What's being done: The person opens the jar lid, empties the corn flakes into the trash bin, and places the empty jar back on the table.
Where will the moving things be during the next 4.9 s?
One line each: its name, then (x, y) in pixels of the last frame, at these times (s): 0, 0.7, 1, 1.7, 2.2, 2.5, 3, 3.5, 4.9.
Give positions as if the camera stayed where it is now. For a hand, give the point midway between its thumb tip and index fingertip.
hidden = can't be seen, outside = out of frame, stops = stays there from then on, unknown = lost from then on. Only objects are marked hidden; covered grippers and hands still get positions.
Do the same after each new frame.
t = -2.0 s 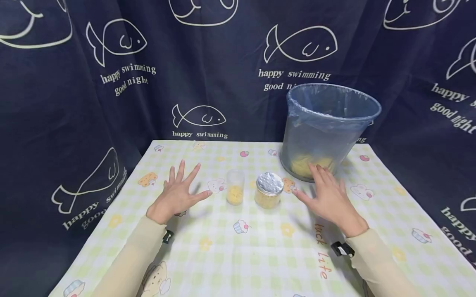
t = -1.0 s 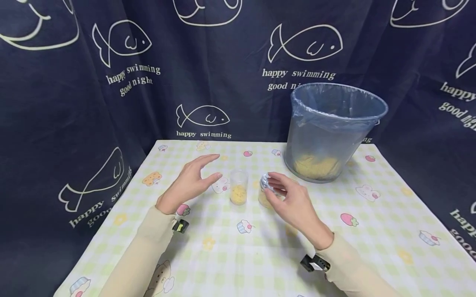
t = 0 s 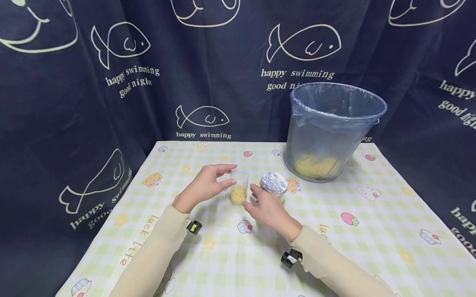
small clear plastic jar of corn flakes: (239, 189) (240, 189) (239, 188) (237, 187) (240, 175) (250, 160) (268, 148) (274, 149) (269, 158)
translucent plastic lid: (239, 176) (240, 175) (239, 176) (238, 174) (241, 158) (248, 144) (259, 133) (261, 138) (253, 147)
left hand: (240, 174) (242, 176) (241, 176) (240, 174) (242, 156) (249, 143) (259, 132) (262, 138) (257, 147)
right hand: (251, 193) (247, 193) (246, 193) (241, 195) (244, 183) (255, 168) (273, 153) (280, 154) (271, 164)

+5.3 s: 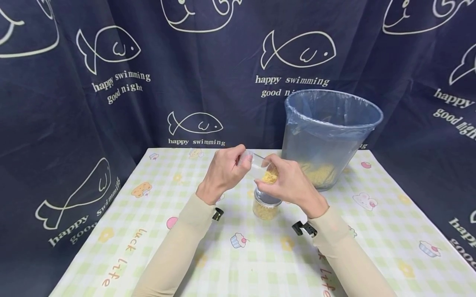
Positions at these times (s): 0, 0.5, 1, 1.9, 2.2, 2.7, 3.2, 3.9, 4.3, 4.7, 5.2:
left hand: (247, 161) (246, 162) (245, 161) (248, 153) (250, 149) (257, 152) stops

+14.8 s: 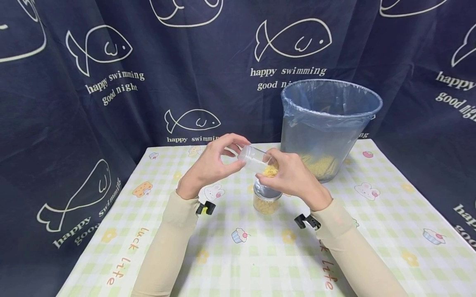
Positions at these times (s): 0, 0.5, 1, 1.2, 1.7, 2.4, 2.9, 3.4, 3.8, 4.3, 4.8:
small clear plastic jar of corn flakes: (261, 162) (261, 162) (261, 162) (261, 162) (261, 162) (261, 162) (261, 161) (265, 157) (269, 154) (271, 152) (271, 150)
translucent plastic lid: (245, 153) (245, 153) (245, 152) (245, 152) (244, 152) (243, 153) (241, 151) (233, 142) (228, 146) (226, 152) (228, 163)
left hand: (251, 154) (251, 153) (251, 152) (250, 152) (249, 152) (247, 150) (245, 148) (237, 145) (232, 147) (232, 152) (236, 164)
right hand: (266, 170) (266, 171) (265, 171) (266, 171) (265, 170) (266, 170) (266, 170) (270, 166) (274, 163) stops

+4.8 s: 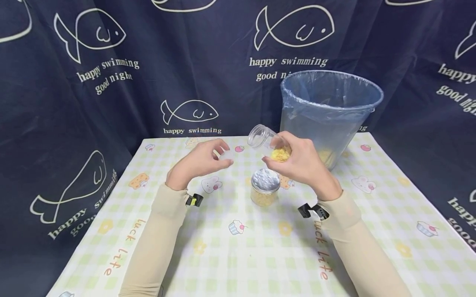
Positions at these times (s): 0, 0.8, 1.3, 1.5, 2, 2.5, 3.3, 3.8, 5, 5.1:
translucent plastic lid: (226, 156) (228, 178) (224, 183) (221, 185) (213, 189) (209, 192) (208, 192) (206, 189) hidden hidden
left hand: (234, 157) (237, 179) (231, 185) (228, 187) (219, 192) (215, 195) (214, 196) (214, 190) (249, 137) (253, 132)

